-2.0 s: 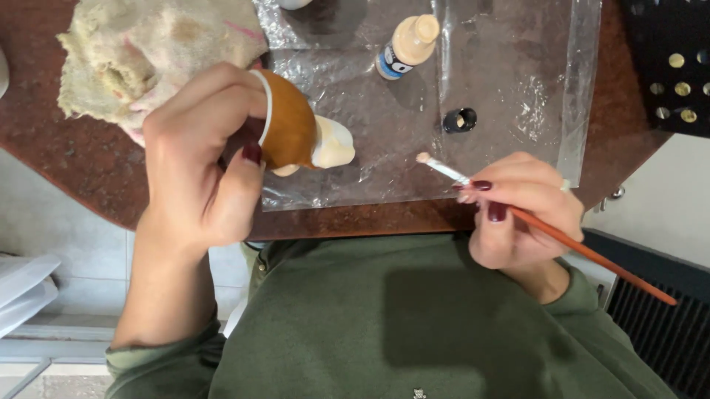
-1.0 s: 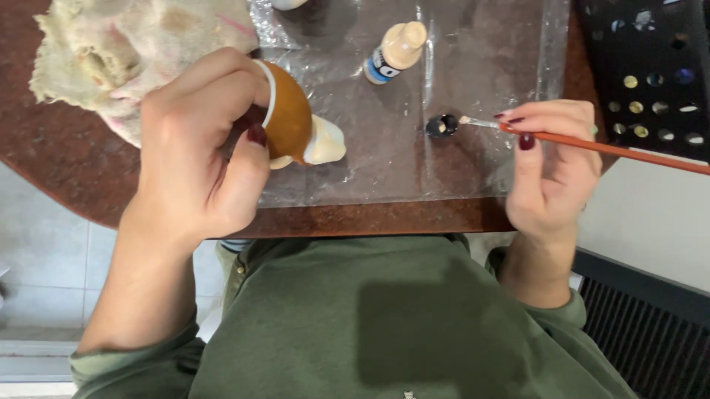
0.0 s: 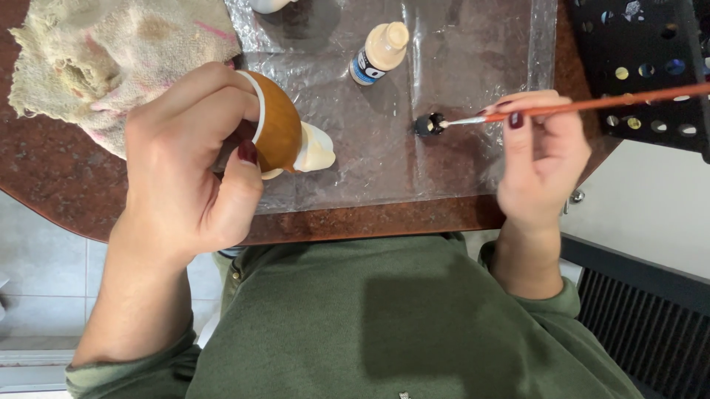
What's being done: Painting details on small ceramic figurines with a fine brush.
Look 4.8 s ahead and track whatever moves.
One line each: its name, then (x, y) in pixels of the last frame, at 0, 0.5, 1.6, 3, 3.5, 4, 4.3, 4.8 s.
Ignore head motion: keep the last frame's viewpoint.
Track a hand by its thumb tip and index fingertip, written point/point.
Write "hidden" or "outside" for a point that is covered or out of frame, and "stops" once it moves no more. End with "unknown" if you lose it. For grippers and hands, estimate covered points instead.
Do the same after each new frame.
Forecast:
ceramic bust figurine with orange-brown hair: (281, 130) (288, 136) (249, 132) (288, 103) (277, 118) (284, 114) (271, 102) (283, 103)
orange-handled paintbrush: (579, 106) (578, 115) (499, 140) (455, 219) (476, 214) (528, 205) (631, 179) (641, 183)
left hand: (254, 154)/(252, 134) (257, 161)/(260, 137) (202, 149)/(221, 123) (294, 108)/(277, 112) (269, 132)/(267, 124) (249, 140)/(250, 111) (117, 150)/(223, 34) (121, 176)/(258, 51)
right hand: (513, 112)/(506, 108) (549, 117)/(539, 118) (434, 139)/(446, 130) (389, 189)/(403, 183) (406, 183)/(416, 175) (469, 172)/(484, 170) (612, 164)/(629, 151) (604, 158)/(603, 152)

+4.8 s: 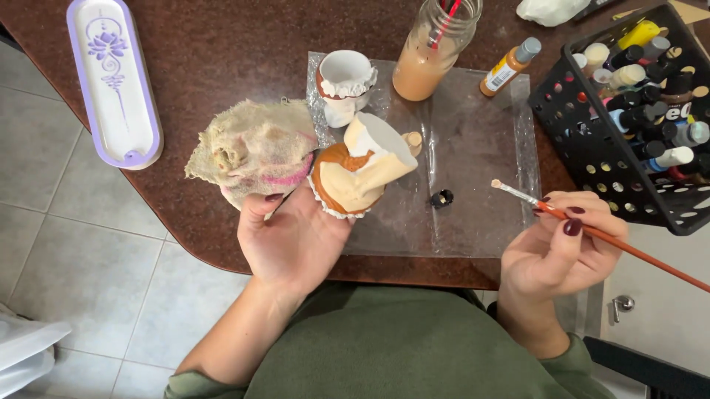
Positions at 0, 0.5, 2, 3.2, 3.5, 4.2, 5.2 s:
ceramic bust figurine with orange-brown hair: (357, 168) (375, 174) (381, 175) stops
orange-handled paintbrush: (602, 236) (549, 283) (531, 280) (540, 291) (528, 292) stops
left hand: (270, 196)/(344, 142) (288, 214)/(349, 155) (292, 217)/(348, 160) (299, 218)/(354, 160) (297, 215)/(356, 158) (298, 211)/(355, 159) (300, 210)/(359, 160)
right hand: (571, 218)/(572, 215) (494, 245)/(511, 235) (476, 244)/(491, 232) (468, 240)/(479, 226) (464, 240)/(477, 231) (469, 237)/(482, 228) (471, 250)/(485, 237)

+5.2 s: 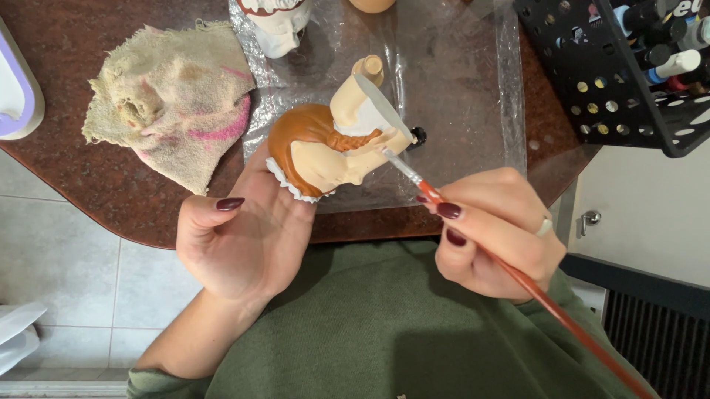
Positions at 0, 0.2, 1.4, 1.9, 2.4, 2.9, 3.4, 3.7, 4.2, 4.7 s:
orange-handled paintbrush: (518, 275) (536, 264) (541, 257) (566, 205) (563, 184) (561, 218) (551, 255) (550, 258) (536, 247) (503, 265)
left hand: (226, 203)/(304, 120) (225, 202)/(302, 120) (228, 203)/(300, 122) (229, 199)/(305, 123) (227, 199)/(302, 125) (229, 197)/(305, 124) (228, 199)/(300, 127) (228, 202)/(299, 124) (243, 231)/(296, 125) (247, 240)/(291, 130)
right hand: (444, 225)/(460, 208) (458, 214)/(476, 194) (467, 214)/(488, 190) (508, 185)/(512, 162) (518, 171)/(512, 150) (512, 200)/(517, 179) (478, 208)/(492, 193) (474, 211)/(491, 191) (463, 204)/(474, 183) (426, 227)/(436, 206)

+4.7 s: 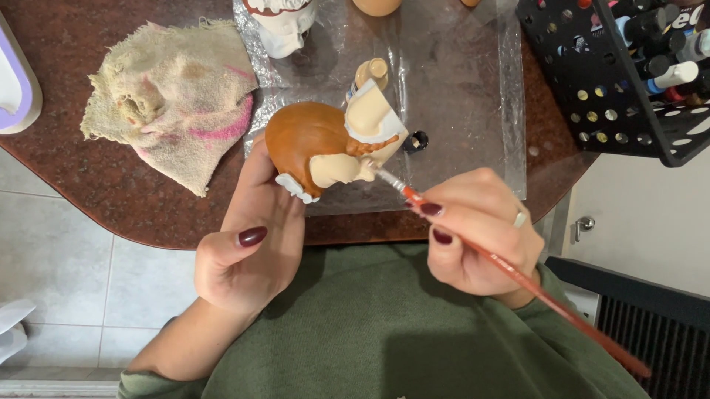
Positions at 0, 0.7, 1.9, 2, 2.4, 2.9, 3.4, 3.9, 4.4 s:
ceramic bust figurine with orange-brown hair: (332, 142) (333, 141) (338, 146) (339, 145) (342, 146) (337, 141) (339, 137) (338, 151) (374, 220)
orange-handled paintbrush: (508, 268) (521, 264) (515, 264) (503, 269) (521, 279) (552, 250) (550, 236) (581, 207) (477, 121)
left hand: (252, 238)/(297, 128) (262, 244)/(299, 134) (242, 218)/(310, 131) (242, 221)/(311, 133) (252, 225)/(313, 125) (242, 210)/(308, 117) (222, 175)/(321, 122) (228, 205)/(307, 126) (294, 288)/(379, 206)
right hand: (431, 228)/(442, 207) (440, 216)/(454, 202) (439, 230)/(445, 214) (433, 240)/(440, 219) (445, 229)/(452, 219) (473, 213)/(478, 199) (498, 198)/(506, 181) (551, 184)/(572, 161) (424, 241)/(452, 164)

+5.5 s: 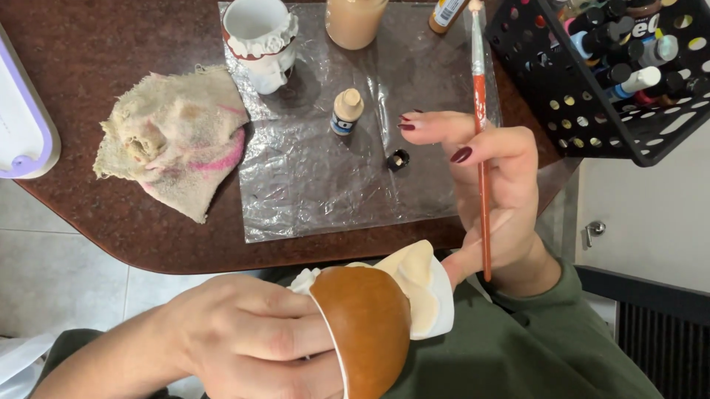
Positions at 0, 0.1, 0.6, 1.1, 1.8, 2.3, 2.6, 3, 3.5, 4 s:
ceramic bust figurine with orange-brown hair: (375, 317) (377, 315) (372, 251) (353, 212) (314, 188) (303, 172) (297, 162) (289, 150) (304, 158) hidden
orange-handled paintbrush: (481, 140) (477, 141) (446, 146) (448, 138) (496, 156) (505, 170) (520, 183) (530, 176) (534, 175) (555, 187)
left hand: (331, 350)/(345, 363) (333, 360)/(343, 362) (330, 391)/(357, 267) (246, 258)/(336, 192) (333, 185)/(312, 165) (364, 220)/(300, 176) (356, 222)/(296, 180) (346, 210)/(308, 185) (331, 226)/(304, 186) (468, 202)/(440, 137)
right hand: (437, 289)/(468, 155) (438, 291)/(462, 156) (458, 281)/(424, 122) (417, 202)/(430, 115) (461, 169)/(481, 151) (477, 173)/(492, 160) (512, 175)/(495, 149) (526, 166)/(498, 160) (528, 165)/(499, 165) (562, 182)/(536, 173)

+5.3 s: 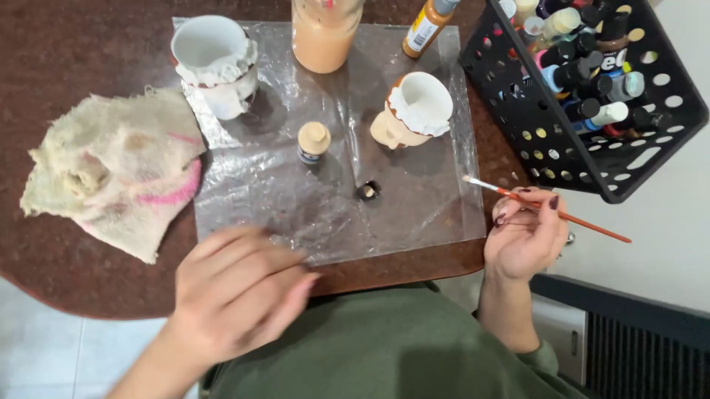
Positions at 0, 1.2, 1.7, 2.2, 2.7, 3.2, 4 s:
ceramic bust figurine with orange-brown hair: (410, 112) hidden hidden (443, 131) stops
orange-handled paintbrush: (547, 209) (577, 249) (476, 250) (447, 238) (446, 240) (443, 239) (435, 248)
left hand: (311, 269)/(299, 271) (426, 132)/(420, 129) (445, 139)/(425, 135) (424, 142)/(399, 142) (418, 145)/(398, 142) (417, 146)/(396, 145) (419, 152)/(410, 147)
right hand: (557, 204)/(529, 199) (582, 241)/(548, 242) (465, 237)/(463, 225) (439, 229)/(439, 214) (437, 229)/(438, 217) (437, 230)/(434, 216) (426, 227)/(426, 215)

